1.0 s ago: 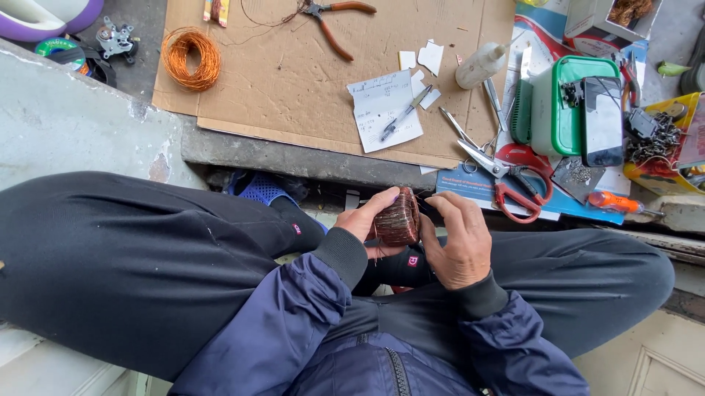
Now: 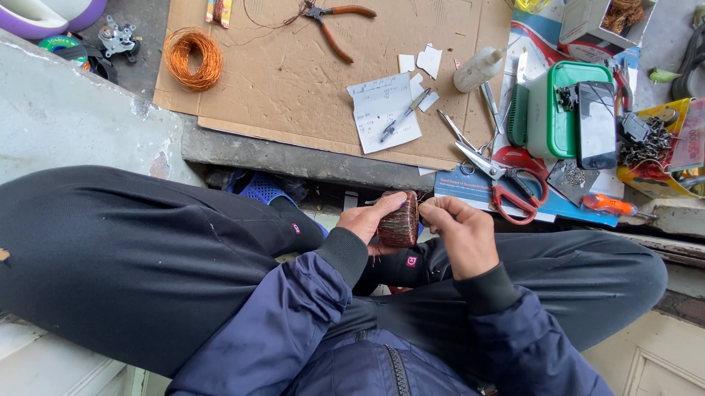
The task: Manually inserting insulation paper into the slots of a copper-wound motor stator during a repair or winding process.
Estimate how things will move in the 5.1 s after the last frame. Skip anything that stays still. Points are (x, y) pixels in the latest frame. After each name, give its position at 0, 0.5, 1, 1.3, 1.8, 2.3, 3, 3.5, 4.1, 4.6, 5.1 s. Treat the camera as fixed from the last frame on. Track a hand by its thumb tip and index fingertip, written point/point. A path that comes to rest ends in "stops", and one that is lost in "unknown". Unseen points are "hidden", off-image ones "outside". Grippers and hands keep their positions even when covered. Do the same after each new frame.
copper-wound motor stator: (399, 219) (399, 218) (401, 223) (402, 224) (390, 203) (375, 187) (376, 191) (381, 195) (382, 202) stops
left hand: (411, 196)/(397, 211) (409, 195)/(394, 212) (406, 196)/(398, 215) (409, 198)/(399, 215) (411, 191)/(399, 192) (390, 180)/(378, 184) (395, 186)/(380, 195) (398, 194)/(381, 201) (397, 194)/(393, 198) stops
right hand: (422, 208)/(420, 215) (423, 215)/(431, 204) (422, 207)/(423, 210) (423, 205)/(424, 206) (444, 196)/(441, 188) (423, 189)/(428, 172) (433, 174)/(430, 161) (414, 200)/(411, 191) (416, 203)/(413, 197) (410, 203)/(410, 202) (413, 204)/(413, 204)

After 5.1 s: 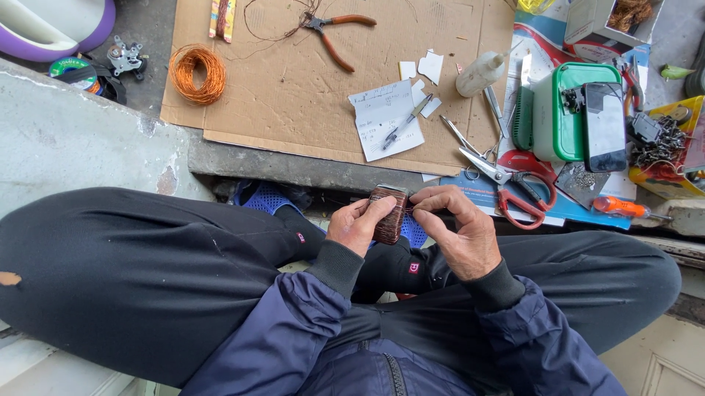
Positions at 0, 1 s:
left hand: (400, 203)/(397, 206) (406, 212)/(388, 218)

